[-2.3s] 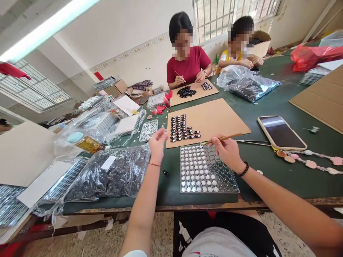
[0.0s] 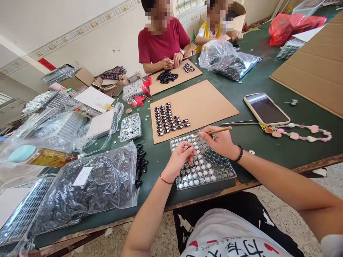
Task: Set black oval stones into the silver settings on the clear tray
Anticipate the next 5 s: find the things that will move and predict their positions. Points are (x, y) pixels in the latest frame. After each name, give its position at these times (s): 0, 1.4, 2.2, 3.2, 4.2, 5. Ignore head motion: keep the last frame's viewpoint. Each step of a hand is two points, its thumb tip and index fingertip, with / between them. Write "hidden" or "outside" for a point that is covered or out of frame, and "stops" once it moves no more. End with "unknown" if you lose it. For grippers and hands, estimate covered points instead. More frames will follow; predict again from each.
wooden stone picker pen: (213, 132) (210, 143) (208, 144) (200, 146) (186, 109) (183, 111)
black oval piece: (189, 147) (189, 145) (189, 146) (189, 144) (184, 116) (185, 118)
right hand: (201, 134)/(201, 137) (198, 146)/(197, 148) (197, 146)/(196, 148) (195, 142)/(195, 147) (187, 115)/(187, 114) (185, 115)/(186, 117)

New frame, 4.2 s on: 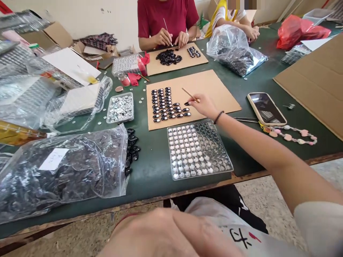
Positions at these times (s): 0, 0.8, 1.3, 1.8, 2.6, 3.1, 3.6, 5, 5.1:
wooden stone picker pen: (190, 96) (186, 99) (225, 137) (212, 117) (215, 122) (237, 109) (234, 113) (226, 113) (227, 111)
black oval piece: hidden hidden hidden hidden hidden hidden hidden (173, 132) (183, 134)
right hand: (191, 103)/(190, 103) (187, 103)/(187, 106) (222, 141)/(217, 150) (204, 123)/(203, 126) (203, 124)/(199, 127) (227, 108)/(215, 114) (223, 113)/(212, 119) (218, 113)/(209, 120) (218, 113)/(208, 120)

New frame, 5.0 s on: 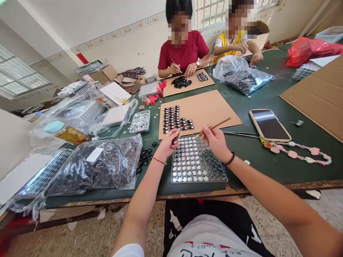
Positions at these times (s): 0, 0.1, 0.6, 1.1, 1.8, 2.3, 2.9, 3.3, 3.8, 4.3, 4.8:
wooden stone picker pen: (213, 127) (214, 126) (212, 128) (210, 137) (206, 140) (205, 138) (207, 137) (205, 141) (207, 142) (204, 134) (196, 131)
black oval piece: (174, 140) (182, 142) (183, 145) (188, 143) stops
left hand: (178, 131)/(179, 130) (186, 137)/(186, 135) (188, 140)/(189, 140) (195, 147)/(193, 141) (195, 146)/(195, 141) (193, 145)/(193, 142) (194, 145)/(194, 140) (194, 144)/(194, 140) (194, 145)/(194, 140) (193, 145)/(194, 142) (194, 147)/(195, 139)
right hand: (205, 127)/(201, 132) (205, 126)/(201, 132) (202, 129)/(199, 135) (199, 138)/(196, 141) (196, 141)/(194, 143) (194, 140)/(193, 144) (196, 140)/(194, 143) (194, 143)/(193, 145) (195, 142)/(193, 145) (196, 136)/(196, 143) (191, 142)/(190, 141)

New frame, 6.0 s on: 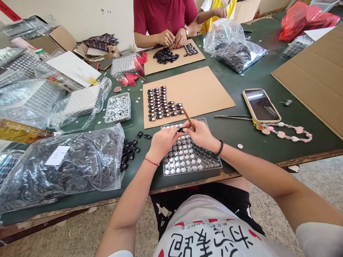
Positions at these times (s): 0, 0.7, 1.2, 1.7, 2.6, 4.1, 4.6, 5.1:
wooden stone picker pen: (189, 119) (184, 121) (193, 109) (176, 95) (192, 108) (190, 123) (190, 120) (196, 117)
black oval piece: (181, 130) (181, 129) (184, 120) (177, 102) stops
black oval piece: hidden hidden (168, 132) (163, 128) (160, 124) (165, 129) (160, 128) (172, 127)
left hand: (181, 134)/(174, 135) (182, 133)/(178, 140) (169, 124)/(172, 127) (168, 129)/(167, 120) (164, 126)/(165, 119) (172, 125)/(173, 130) (170, 124)/(169, 127) (171, 125)/(175, 126)
right hand: (185, 129)/(182, 128) (186, 129)/(183, 128) (188, 120)/(186, 118) (179, 101)/(178, 101) (185, 114)/(186, 119) (180, 126)/(179, 127) (184, 123)/(184, 124) (187, 117)/(186, 120)

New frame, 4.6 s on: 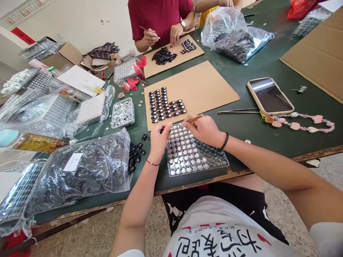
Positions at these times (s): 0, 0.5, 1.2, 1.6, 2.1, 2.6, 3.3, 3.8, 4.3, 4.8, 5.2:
wooden stone picker pen: (192, 120) (197, 116) (197, 120) (198, 114) (200, 113) (194, 127) (193, 129) (190, 133) (184, 119) (181, 99) (168, 93)
black oval piece: (162, 130) (174, 129) (174, 133) (173, 132) (143, 127) (175, 132) (176, 132) (178, 132) (176, 129) (178, 110) (170, 101)
left hand: (171, 125)/(172, 128) (173, 127)/(177, 127) (183, 131)/(182, 131) (181, 130)/(180, 124) (140, 119)/(143, 121) (184, 134)/(182, 128) (183, 133)/(182, 128) (180, 131)/(182, 129) (179, 132)/(183, 124) (167, 132)/(165, 122) (153, 126)/(153, 124)
right hand: (185, 124)/(186, 124) (188, 118)/(187, 120) (188, 123)/(185, 126) (190, 116)/(186, 122) (193, 114)/(188, 121) (186, 130)/(183, 130) (185, 131)/(183, 132) (182, 130)/(183, 135) (180, 130)/(181, 127) (175, 109)/(178, 110) (170, 101)/(171, 100)

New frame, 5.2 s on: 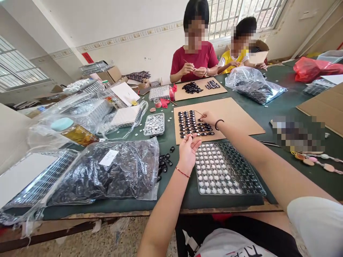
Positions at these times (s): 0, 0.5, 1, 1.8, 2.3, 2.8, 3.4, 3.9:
wooden stone picker pen: (199, 113) (213, 107) (223, 131) (225, 141) (238, 133) (245, 129) (235, 136) (232, 146)
black oval piece: hidden hidden hidden (204, 146) (206, 146) (166, 121) (209, 147) (211, 149)
left hand: (192, 136)/(191, 135) (195, 134)/(195, 132) (210, 138)/(207, 141) (213, 143)/(210, 147) (218, 144)/(216, 141) (176, 116)/(173, 118) (218, 149)/(214, 147) (219, 153)/(216, 147)
right hand: (200, 120)/(201, 119) (211, 112)/(208, 120) (220, 135)/(222, 139) (223, 142)/(220, 144) (233, 133)/(225, 138) (241, 127)/(231, 133) (231, 136)/(225, 141) (227, 146)/(220, 149)

